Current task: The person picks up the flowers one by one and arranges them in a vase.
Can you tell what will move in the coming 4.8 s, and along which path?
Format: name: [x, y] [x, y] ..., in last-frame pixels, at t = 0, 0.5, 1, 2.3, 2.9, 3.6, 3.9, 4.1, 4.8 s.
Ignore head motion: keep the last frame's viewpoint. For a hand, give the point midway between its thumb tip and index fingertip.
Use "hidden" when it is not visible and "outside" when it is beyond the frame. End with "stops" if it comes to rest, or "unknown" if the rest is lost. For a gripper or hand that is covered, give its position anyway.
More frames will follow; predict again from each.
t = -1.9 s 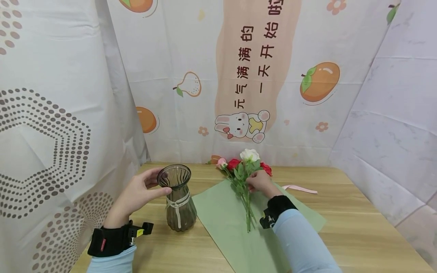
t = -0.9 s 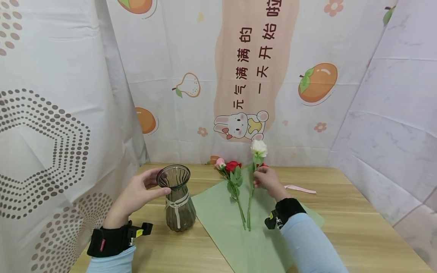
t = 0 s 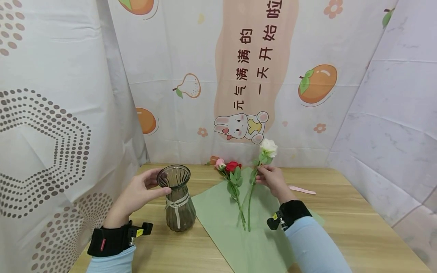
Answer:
white rose: [259, 165] [260, 159] [260, 150] [261, 130] [257, 124] [251, 122] [246, 121] [242, 122] [230, 125]
right hand: [263, 169] [262, 164] [260, 157] [260, 134] [257, 128] [250, 127] [245, 127] [241, 128] [227, 133]

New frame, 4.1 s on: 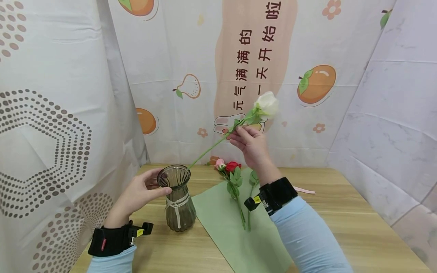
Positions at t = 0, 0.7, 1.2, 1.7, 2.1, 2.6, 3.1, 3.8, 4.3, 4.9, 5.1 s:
white rose: [242, 122] [230, 125] [222, 128] [214, 132] [208, 133] [198, 140] [190, 146] [178, 157] [175, 162] stops
right hand: [240, 128] [226, 133] [219, 136] [213, 140] [206, 143] [198, 151] [191, 158] [181, 171] [180, 175] [183, 169] [185, 165]

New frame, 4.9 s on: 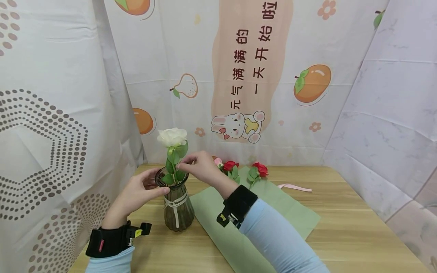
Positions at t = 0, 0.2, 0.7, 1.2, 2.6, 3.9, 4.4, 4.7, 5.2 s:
right hand: [181, 169] [183, 165] [197, 149] [215, 144] [247, 161] [256, 186] [256, 188] [259, 189] [260, 189]

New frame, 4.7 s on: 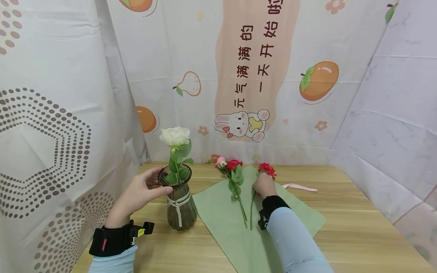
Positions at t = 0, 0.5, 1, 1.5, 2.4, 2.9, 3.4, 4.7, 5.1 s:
red rose: [259, 183] [260, 182] [261, 184] [263, 184] [263, 183] [265, 184] [266, 184] [267, 177] [264, 169]
right hand: [263, 188] [264, 189] [264, 189] [265, 186] [267, 177] [272, 177] [272, 179] [274, 175] [269, 170]

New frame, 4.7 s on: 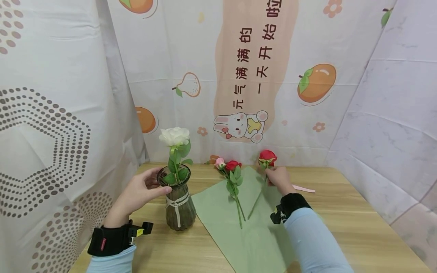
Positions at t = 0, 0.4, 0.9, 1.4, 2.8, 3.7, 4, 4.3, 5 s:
red rose: [266, 177] [262, 169] [262, 164] [260, 159] [261, 139] [252, 134] [247, 134] [241, 133] [233, 134]
right hand: [273, 176] [267, 170] [266, 167] [265, 162] [264, 142] [255, 135] [250, 135] [245, 135] [235, 136]

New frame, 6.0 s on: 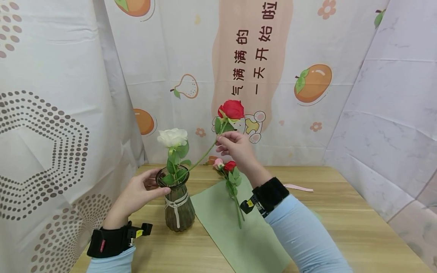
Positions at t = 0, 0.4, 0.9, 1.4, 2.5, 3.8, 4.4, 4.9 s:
red rose: [220, 133] [214, 136] [209, 139] [204, 140] [187, 152] [178, 165] stops
right hand: [221, 139] [215, 141] [209, 146] [203, 149] [190, 164] [180, 177] [183, 173] [196, 157]

